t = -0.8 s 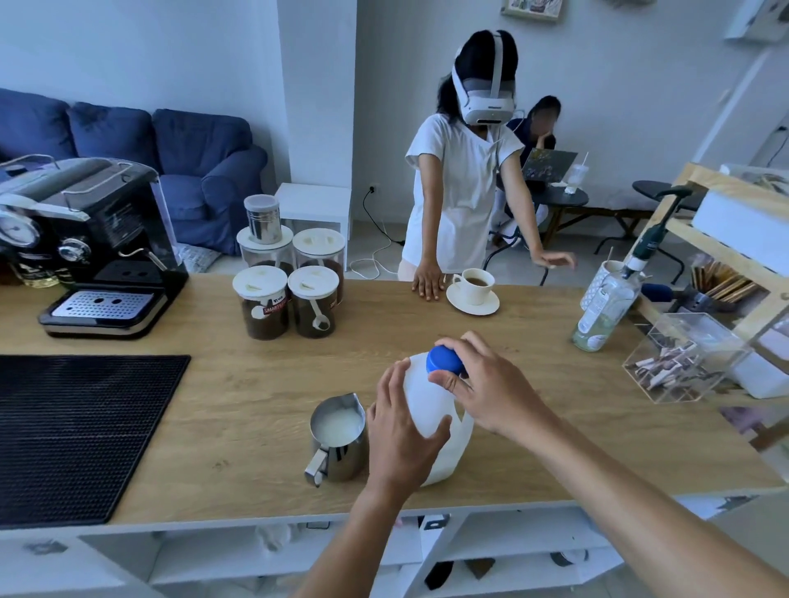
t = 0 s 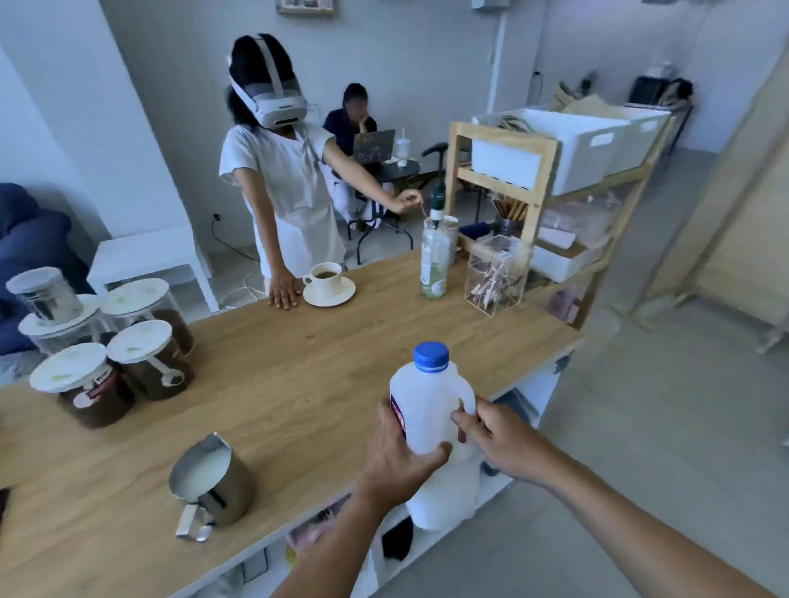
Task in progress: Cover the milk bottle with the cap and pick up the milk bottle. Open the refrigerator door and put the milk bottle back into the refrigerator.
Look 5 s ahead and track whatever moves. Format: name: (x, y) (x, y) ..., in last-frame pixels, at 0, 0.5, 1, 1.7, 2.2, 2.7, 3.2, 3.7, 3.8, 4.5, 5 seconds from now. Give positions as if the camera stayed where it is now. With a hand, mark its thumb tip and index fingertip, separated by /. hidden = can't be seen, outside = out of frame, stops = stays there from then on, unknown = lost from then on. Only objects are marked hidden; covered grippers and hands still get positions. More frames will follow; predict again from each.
white plastic milk bottle: (436, 438) outside hidden hidden hidden hidden hidden hidden hidden hidden hidden
blue bottle cap: (430, 356) outside hidden hidden hidden hidden hidden hidden hidden hidden hidden
left hand: (447, 446)/(413, 399) outside unknown
right hand: (455, 411)/(461, 431) outside unknown

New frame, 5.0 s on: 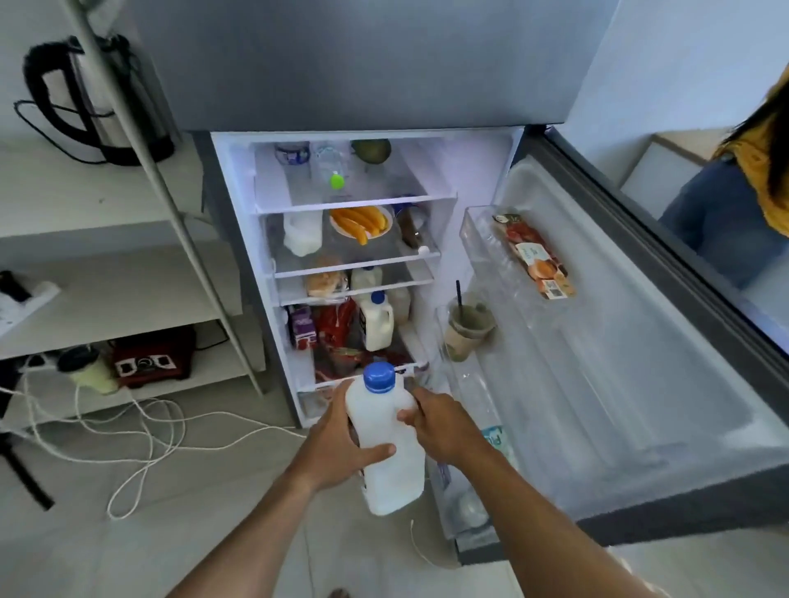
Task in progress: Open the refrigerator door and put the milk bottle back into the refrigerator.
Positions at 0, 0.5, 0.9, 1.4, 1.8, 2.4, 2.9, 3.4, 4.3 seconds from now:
white plastic milk bottle: (386, 438) (404, 390) (432, 390) (456, 422) (458, 428) (449, 406) hidden hidden hidden
blue bottle cap: (378, 376) (399, 374) (433, 377) (464, 413) (463, 419) hidden hidden hidden hidden
gray lower refrigerator door: (592, 351) (592, 351) (537, 335) (539, 343) (541, 348) (598, 343) (691, 489) (666, 516) (484, 400)
left hand: (396, 449)/(365, 383) (424, 405)/(383, 381) (455, 404)/(416, 385) (472, 440)/(446, 399) (465, 429)/(444, 402) (419, 361)/(416, 363) (548, 313)/(535, 300) (651, 465)/(620, 452) (281, 238)/(285, 239)
right hand: (400, 410)/(403, 398) (454, 396)/(463, 392) (461, 397)/(466, 401) (472, 412)/(468, 402) (470, 410)/(470, 401) (462, 390)/(466, 383) (682, 295)/(691, 264) outside (365, 339)/(353, 252)

